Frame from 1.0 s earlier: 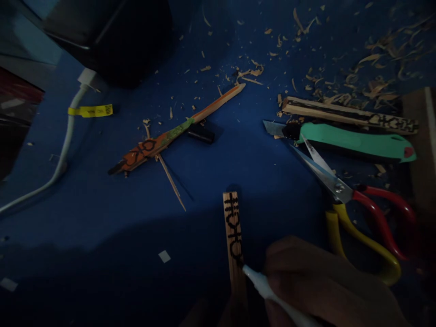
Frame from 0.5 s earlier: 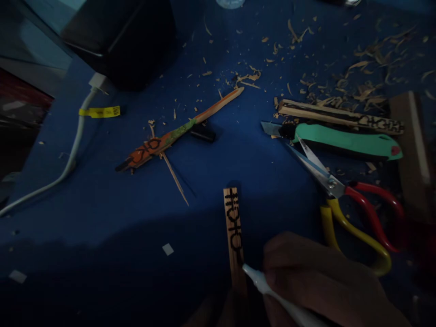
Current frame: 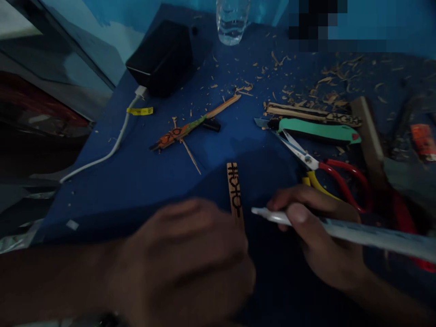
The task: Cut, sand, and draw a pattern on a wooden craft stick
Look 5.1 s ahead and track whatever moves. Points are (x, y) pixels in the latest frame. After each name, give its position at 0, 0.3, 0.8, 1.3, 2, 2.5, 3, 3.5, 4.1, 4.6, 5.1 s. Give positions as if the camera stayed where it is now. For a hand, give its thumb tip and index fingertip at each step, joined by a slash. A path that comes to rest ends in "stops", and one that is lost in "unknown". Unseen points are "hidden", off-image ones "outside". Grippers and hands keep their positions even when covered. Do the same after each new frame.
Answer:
white whiteboard marker: (354, 233) (391, 249) (364, 245) (317, 248) (306, 245) (308, 240) (315, 234) (317, 237) (319, 243) (328, 258) (331, 258)
wooden craft stick with black pattern: (238, 213) (242, 239) (239, 229) (242, 230) (242, 232) (243, 231) stops
right hand: (281, 201)/(273, 213) (297, 210)/(289, 231) (266, 209)/(279, 227) (261, 213)/(270, 226) (259, 211)/(271, 228) (260, 206)/(272, 229) (263, 201)/(274, 222) (262, 204)/(287, 231) (264, 208)/(289, 238) (266, 227)/(289, 249) (264, 225)/(285, 247)

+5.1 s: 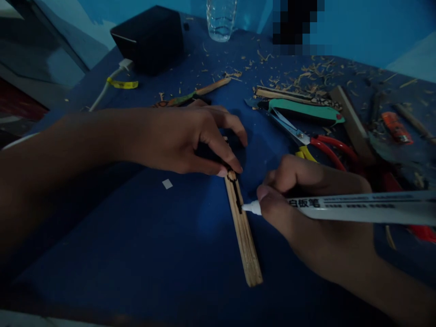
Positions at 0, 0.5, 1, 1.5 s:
white whiteboard marker: (344, 208) (361, 260) hidden (373, 252)
right hand: (260, 191)/(287, 213) (266, 224)/(310, 260) (296, 276)/outside (262, 211)/(294, 236)

